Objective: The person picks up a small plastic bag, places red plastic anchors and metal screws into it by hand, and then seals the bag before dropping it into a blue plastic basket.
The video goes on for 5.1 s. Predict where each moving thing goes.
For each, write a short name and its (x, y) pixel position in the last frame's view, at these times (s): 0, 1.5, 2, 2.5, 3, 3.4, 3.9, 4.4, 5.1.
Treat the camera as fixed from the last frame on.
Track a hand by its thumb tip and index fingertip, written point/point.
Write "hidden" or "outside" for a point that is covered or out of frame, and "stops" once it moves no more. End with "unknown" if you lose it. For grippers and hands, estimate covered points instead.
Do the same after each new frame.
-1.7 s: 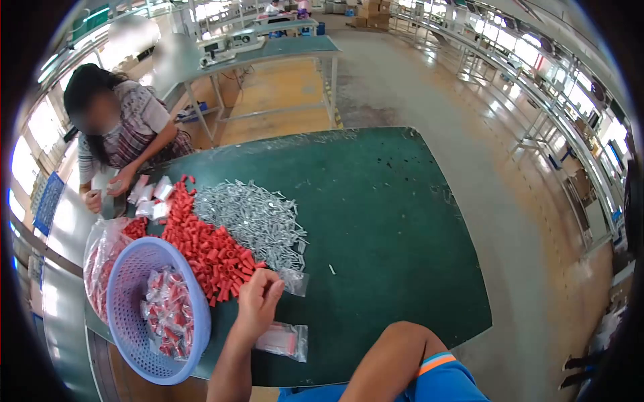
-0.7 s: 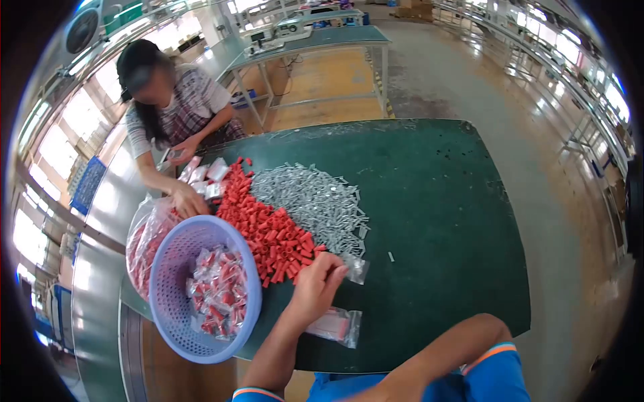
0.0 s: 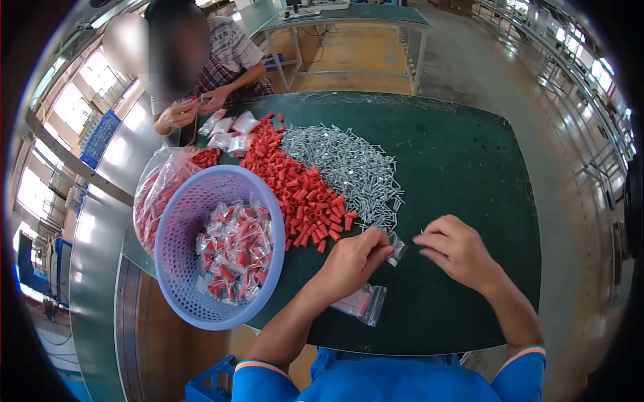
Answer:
small clear zip bag: (395, 249) (386, 243) (380, 240) (386, 240) (381, 236) (364, 221) (374, 231) (384, 244) (372, 234)
pinch of silver screws: hidden hidden (382, 221) (389, 209) (379, 223) (383, 222) (388, 219) hidden hidden
left hand: (389, 250)/(382, 246) (374, 243)/(369, 242) (370, 243)/(364, 241) (374, 245)/(371, 241) (369, 243)/(370, 237) (350, 226)/(348, 224) (361, 237)/(359, 232) (369, 250)/(368, 243) (360, 240)/(358, 236)
right hand: (426, 254)/(423, 245) (401, 230)/(394, 222) (385, 228)/(385, 219) (391, 217)/(388, 213) (389, 229)/(382, 219) (383, 263)/(379, 256) (394, 224)/(392, 218) (400, 216)/(392, 206) (395, 237)/(397, 231)

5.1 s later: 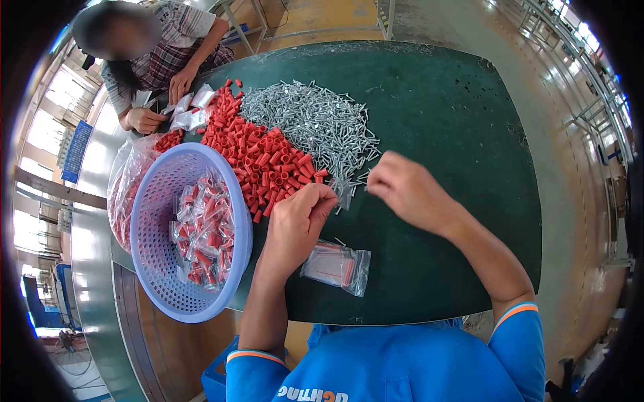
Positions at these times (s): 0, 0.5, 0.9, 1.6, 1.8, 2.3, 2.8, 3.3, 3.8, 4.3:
small clear zip bag: (343, 194) (349, 197) (360, 213) (352, 196) (356, 200) (353, 196) (350, 194) (360, 197) (358, 202) (354, 206)
few red plastic anchors: hidden hidden (284, 169) (349, 164) (348, 190) (358, 173) (349, 195) (362, 202) (357, 206) (353, 210)
left hand: (331, 202)/(327, 197) (335, 205)/(336, 197) (351, 223)/(350, 216) (341, 208)/(339, 202) (343, 207)/(344, 201) (341, 206)/(342, 201) (338, 205)/(338, 199) (341, 194)/(335, 178) (341, 190)/(343, 191) (342, 193)/(342, 193)
right hand: (372, 194)/(373, 187) (353, 188)/(347, 179) (303, 177)/(283, 158) (351, 154)/(342, 164) (349, 187)/(340, 190) (364, 175)/(342, 136) (377, 180)/(337, 121) (357, 188)/(355, 187) (356, 180)/(353, 184) (351, 190)/(348, 189)

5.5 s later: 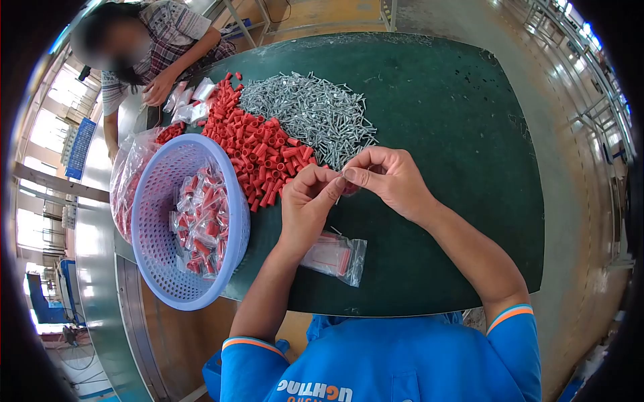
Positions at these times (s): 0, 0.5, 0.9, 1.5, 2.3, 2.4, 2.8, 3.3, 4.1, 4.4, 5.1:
small clear zip bag: hidden hidden hidden hidden hidden hidden hidden hidden (358, 181) (345, 176) (360, 170)
small bunch of empty zip bags: hidden hidden hidden hidden hidden hidden hidden (293, 190) (349, 186) (334, 183) (317, 192)
left hand: (342, 179)/(341, 181) (336, 177)/(338, 185) (337, 176)/(338, 185) (330, 170)/(336, 172) (336, 172)/(338, 177) (336, 172)/(339, 181) (344, 178)/(348, 177) (237, 163)/(289, 141) (350, 164)/(355, 166) (327, 159)/(323, 168) (316, 179)/(316, 168)
right hand: (347, 172)/(345, 173) (353, 162)/(350, 167) (354, 162)/(353, 166) (341, 176)/(337, 171) (348, 166)/(348, 175) (348, 165)/(349, 175) (350, 153)/(355, 163) (273, 157)/(282, 146) (365, 170)/(358, 155) (361, 170)/(357, 161) (369, 177)/(364, 157)

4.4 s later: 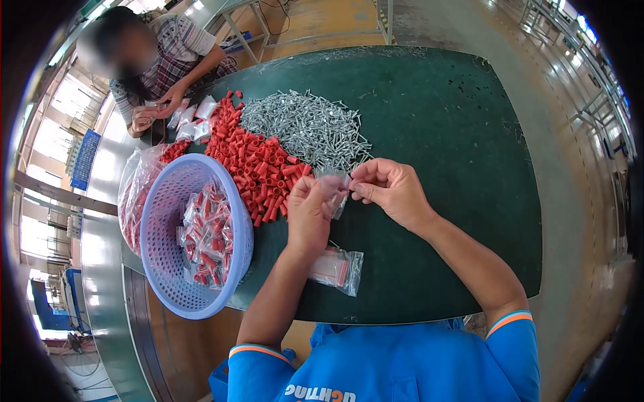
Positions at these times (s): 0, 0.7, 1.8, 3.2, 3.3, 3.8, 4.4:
small clear zip bag: (340, 193) (356, 186) (349, 198) (360, 215) (359, 216) (351, 209) (354, 205)
small bunch of empty zip bags: (330, 199) (315, 208) hidden hidden hidden hidden hidden
left hand: (323, 177)/(319, 186) (313, 196)/(313, 186) (334, 188)/(348, 182) (350, 198)/(341, 209) (350, 198)/(338, 209) (357, 209)/(346, 210) (351, 202)/(348, 204)
right hand: (355, 187)/(351, 178) (364, 192)/(359, 173) (357, 177)/(354, 183) (355, 197)/(353, 196) (355, 194)/(353, 192) (357, 201)/(360, 203) (360, 200)/(364, 198)

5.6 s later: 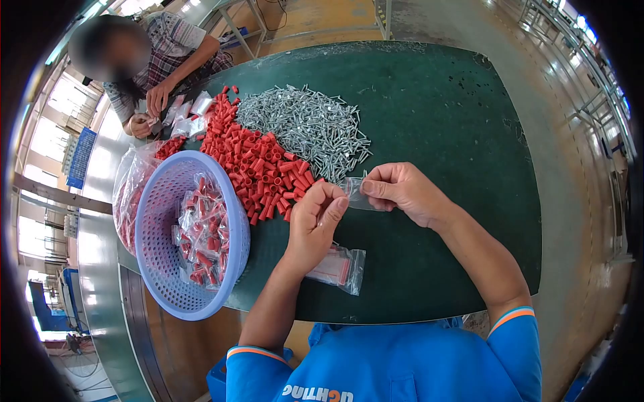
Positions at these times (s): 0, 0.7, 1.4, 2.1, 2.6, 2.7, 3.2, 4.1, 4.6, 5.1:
small clear zip bag: (362, 194) (357, 201) (358, 198) (360, 200) (358, 203) (358, 206) (351, 194) (307, 169) (291, 166) (294, 166)
pinch of silver screws: hidden (343, 146) (354, 158) (348, 190) hidden hidden hidden hidden hidden hidden
few red plastic anchors: hidden hidden hidden hidden hidden hidden hidden (308, 194) (296, 201) (305, 200)
left hand: (344, 197)/(344, 203) (348, 207)/(340, 206) (349, 204)/(342, 203) (349, 207)/(344, 201) (349, 208)/(345, 202) (350, 210)/(344, 203) (342, 203)/(339, 196) (294, 178)/(289, 177) stops
right hand: (362, 185)/(364, 194) (346, 150)/(344, 141) (357, 154)/(353, 151) (357, 184)/(353, 181) (363, 188)/(364, 185) (362, 193)/(365, 189) (345, 178)/(320, 160) (352, 188)/(344, 182) (307, 207)/(302, 195) (314, 205)/(313, 198)

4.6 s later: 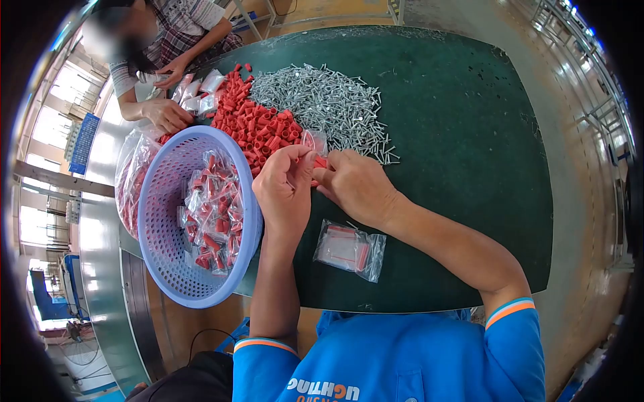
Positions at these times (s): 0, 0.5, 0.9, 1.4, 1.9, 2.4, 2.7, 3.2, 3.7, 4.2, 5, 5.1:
small clear zip bag: (314, 143) (317, 143) (314, 143) (316, 143) (363, 181) (372, 183) (377, 184) (377, 179) (376, 186) (372, 188) (379, 177) (378, 177)
few red plastic anchors: (316, 181) (325, 180) (321, 180) (350, 172) (375, 171) (375, 169) (375, 169) (375, 162) (381, 182) (373, 190) (383, 182) (382, 182)
left hand: (311, 154)/(304, 151) (313, 154)/(307, 151) (309, 151)/(303, 151) (314, 156)/(309, 152) (359, 183)/(359, 177) (363, 192)/(364, 182) (366, 190)/(367, 180) (361, 185)/(361, 178) (363, 186)/(366, 178) (358, 182)/(362, 174) (366, 174)/(365, 171) (363, 172)/(363, 171)
right hand: (326, 188)/(321, 175) (333, 186)/(333, 178) (333, 184)/(333, 176) (361, 175)/(359, 166) (389, 170)/(390, 164) (388, 185)/(396, 181) (384, 168)/(377, 161) (385, 166)/(376, 154) (386, 173)/(376, 167) (402, 158)/(381, 155) (383, 163)/(379, 163) (383, 164)/(379, 163)

